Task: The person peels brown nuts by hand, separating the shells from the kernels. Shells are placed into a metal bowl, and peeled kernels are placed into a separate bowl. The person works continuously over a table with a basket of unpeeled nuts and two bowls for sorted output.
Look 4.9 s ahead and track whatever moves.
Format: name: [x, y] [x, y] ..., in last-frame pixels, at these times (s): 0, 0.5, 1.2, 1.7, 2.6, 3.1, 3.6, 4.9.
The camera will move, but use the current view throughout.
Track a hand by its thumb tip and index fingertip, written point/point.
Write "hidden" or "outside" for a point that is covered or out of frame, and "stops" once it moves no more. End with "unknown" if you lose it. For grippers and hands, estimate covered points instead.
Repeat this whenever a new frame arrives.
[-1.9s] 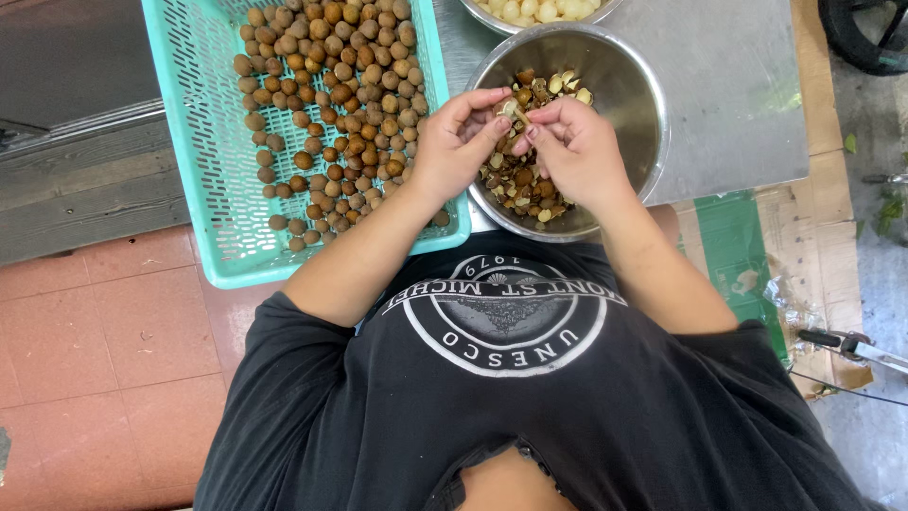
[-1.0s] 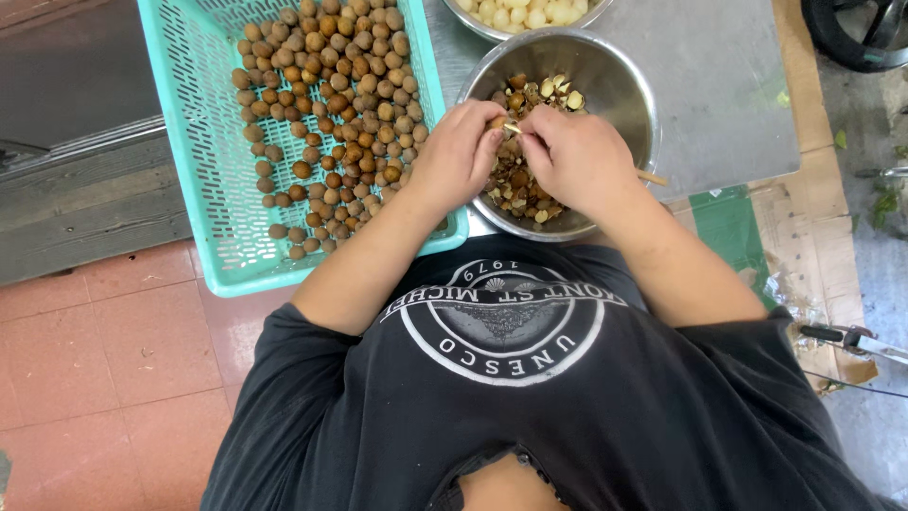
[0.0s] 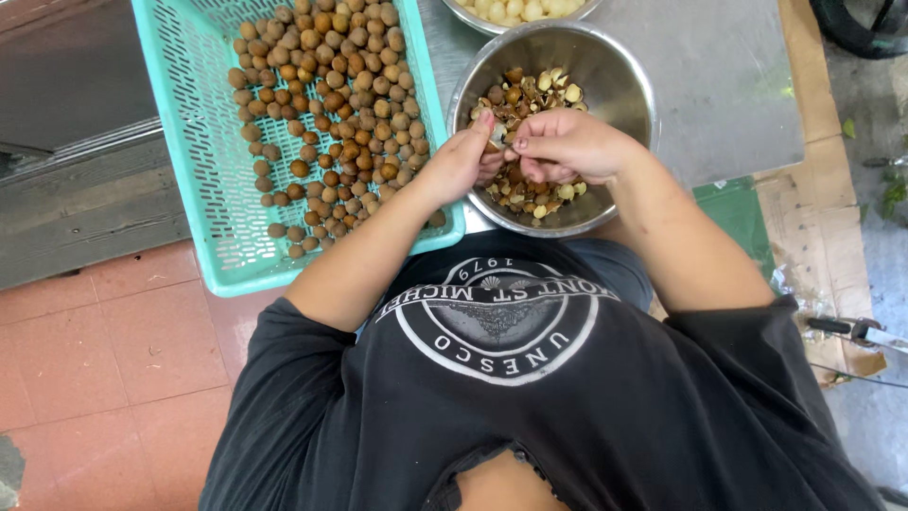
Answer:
thin wooden pitting tool: [514, 146] [535, 125] [537, 102] [567, 144] hidden hidden hidden [522, 146]
round brown longan: [495, 136] [504, 122] [494, 113] [491, 101] [515, 95] hidden hidden hidden
left hand: [488, 111]/[495, 163] [502, 139]/[512, 101] [484, 118]/[494, 95] [486, 123]/[482, 87] [482, 122]/[496, 107] [340, 135]/[342, 104] [344, 154]/[337, 92] [474, 122]/[483, 82]
right hand: [522, 143]/[520, 156] [521, 133]/[524, 118] [523, 112]/[525, 109] [523, 128]/[511, 84] [538, 98]/[531, 73] [569, 46]/[565, 1] [570, 119]/[560, 88] [523, 141]/[503, 93]

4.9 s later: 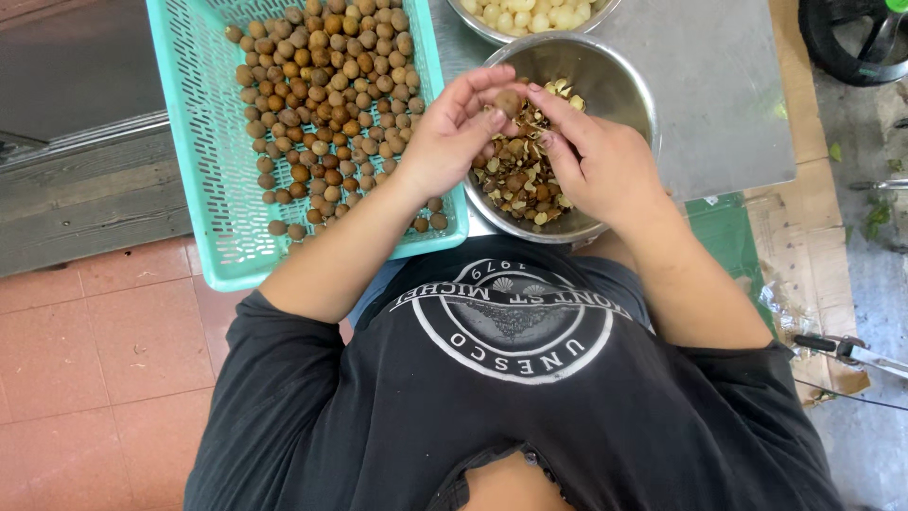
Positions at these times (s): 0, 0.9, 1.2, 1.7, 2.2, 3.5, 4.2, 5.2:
thin wooden pitting tool: [546, 142] [588, 155] [579, 157] [550, 117] [555, 120] [537, 121] [589, 168] [610, 159]
round brown longan: [506, 104] [519, 114] [509, 120] [522, 114] [517, 113] [517, 107] [520, 122] [511, 145]
left hand: [498, 117]/[509, 79] [512, 116]/[516, 107] [508, 120]/[510, 121] [507, 114]/[520, 96] [513, 127]/[509, 100] [505, 118]/[514, 87] [507, 119]/[520, 113] [511, 112]/[513, 157]
right hand: [547, 138]/[532, 89] [538, 131]/[522, 96] [532, 128]/[518, 103] [554, 134]/[556, 115] [529, 125]/[535, 113] [545, 134]/[542, 120] [536, 144]/[540, 137] [540, 150]/[543, 143]

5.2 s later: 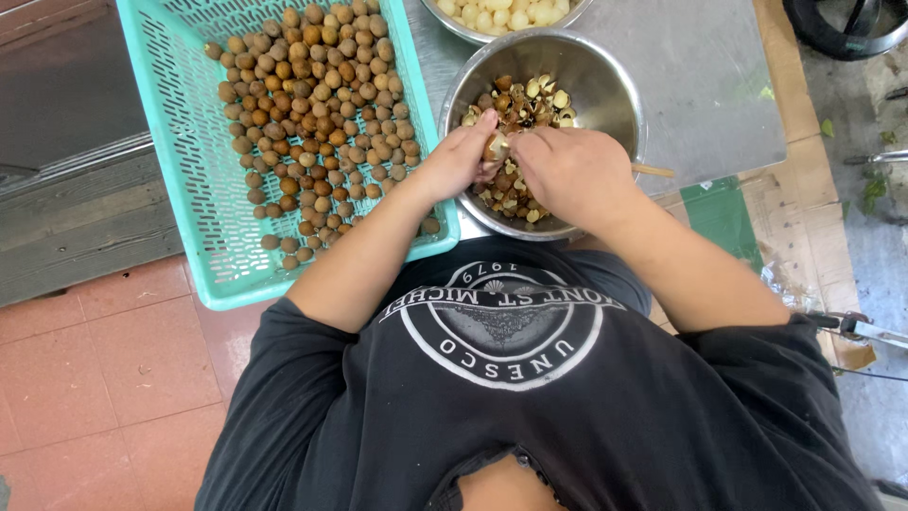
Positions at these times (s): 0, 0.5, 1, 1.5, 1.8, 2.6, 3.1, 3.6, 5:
thin wooden pitting tool: [590, 156] [514, 147] [557, 118] [567, 133] [533, 118] [537, 105] [546, 115] hidden [562, 144]
round brown longan: [495, 146] [497, 138] [520, 120] [504, 109] [493, 103] [516, 120] [486, 95] [507, 116] [513, 118]
left hand: [492, 113]/[497, 158] [487, 110]/[501, 154] [505, 132]/[516, 110] [503, 133]/[516, 111] [492, 114]/[501, 86] [504, 122]/[511, 103] [473, 98]/[484, 78] [507, 121]/[507, 103] [502, 109]/[511, 103]
right hand: [520, 151]/[522, 144] [519, 144]/[510, 158] [534, 124]/[538, 126] [523, 131]/[523, 115] [526, 121]/[532, 113] [529, 112]/[531, 101] [529, 126]/[533, 122] [528, 147]/[504, 107] [529, 130]/[505, 100]

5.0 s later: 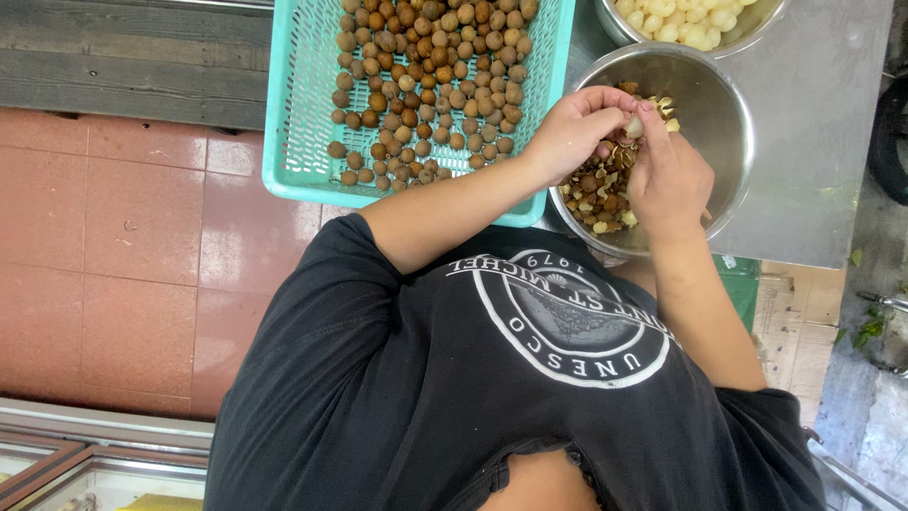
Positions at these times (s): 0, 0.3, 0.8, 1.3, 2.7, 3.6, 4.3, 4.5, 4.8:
thin wooden pitting tool: [678, 170] [674, 167] [668, 161] [663, 156] [692, 95] [657, 132] [707, 202] [701, 206] [717, 197]
round brown longan: hidden hidden hidden hidden [609, 186] [643, 111] [635, 134] [613, 145] [640, 135]
left hand: [624, 111]/[634, 109] [625, 106]/[634, 105] outside outside [610, 176]/[612, 185] [637, 130]/[657, 91] [633, 139]/[637, 126] [616, 124]/[600, 147] [633, 119]/[636, 118]
right hand: [647, 142]/[645, 104] [655, 138]/[655, 104] [755, 18]/[759, 8] [661, 161]/[645, 149] [681, 109]/[677, 82] [665, 139]/[662, 128] [653, 158]/[665, 161] [644, 168]/[655, 170] [665, 157]/[674, 153]

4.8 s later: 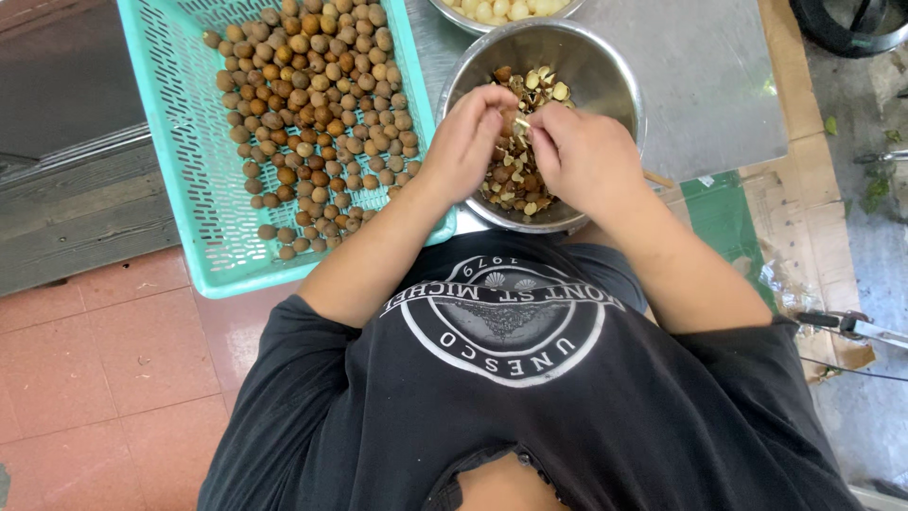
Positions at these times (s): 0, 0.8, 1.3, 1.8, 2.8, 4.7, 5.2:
thin wooden pitting tool: [592, 152] [545, 136] [522, 128] [575, 125] [553, 92] hidden [508, 105]
round brown longan: [509, 121] [513, 143] [499, 127] [506, 124] [508, 111] hidden hidden
left hand: [493, 110]/[501, 106] [508, 129]/[497, 153] [487, 104]/[505, 129] [504, 128]/[511, 100] [502, 116]/[509, 89] [376, 105]/[378, 95] [381, 137]/[366, 129]
right hand: [530, 134]/[537, 128] [528, 153]/[523, 159] [533, 123]/[525, 138] [520, 126]/[515, 108] [532, 100]/[528, 101] unknown

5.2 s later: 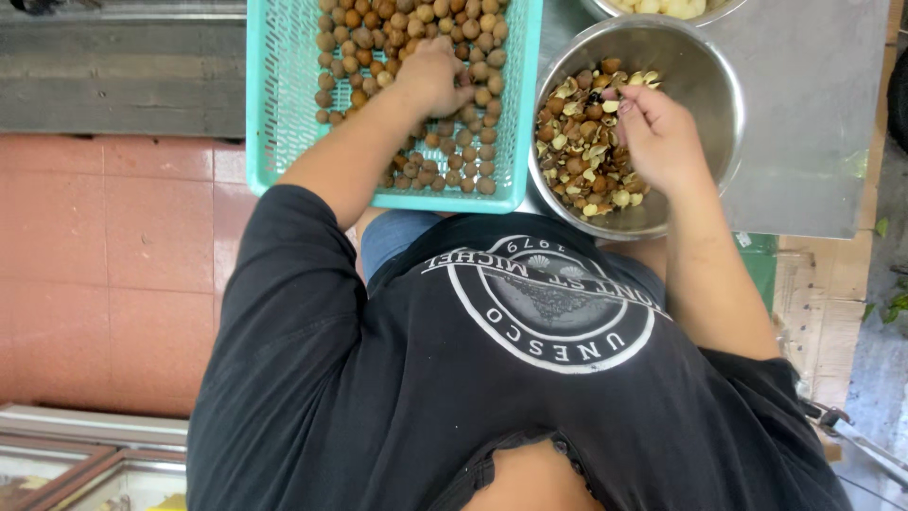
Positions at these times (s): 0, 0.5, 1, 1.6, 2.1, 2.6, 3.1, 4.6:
thin wooden pitting tool: [624, 99] [657, 129] [702, 168] [658, 140] [628, 121] [629, 122] [676, 179] hidden
round brown longan: hidden [529, 56] [602, 110] [604, 135] [605, 102] [610, 104] [581, 127] [599, 114]
left hand: [469, 94]/[455, 81] [516, 73]/[538, 46] [592, 107]/[611, 98] [602, 135]/[614, 138] [596, 103]/[618, 79] [601, 110]/[618, 80] [601, 93]/[578, 143] [594, 112]/[597, 109]
right hand: [623, 102]/[606, 97] [606, 150]/[594, 116] [629, 141]/[619, 99] [657, 120]/[662, 97] [631, 132]/[628, 119] [627, 127]/[624, 115] [616, 146]/[622, 141] [638, 141]/[620, 149]

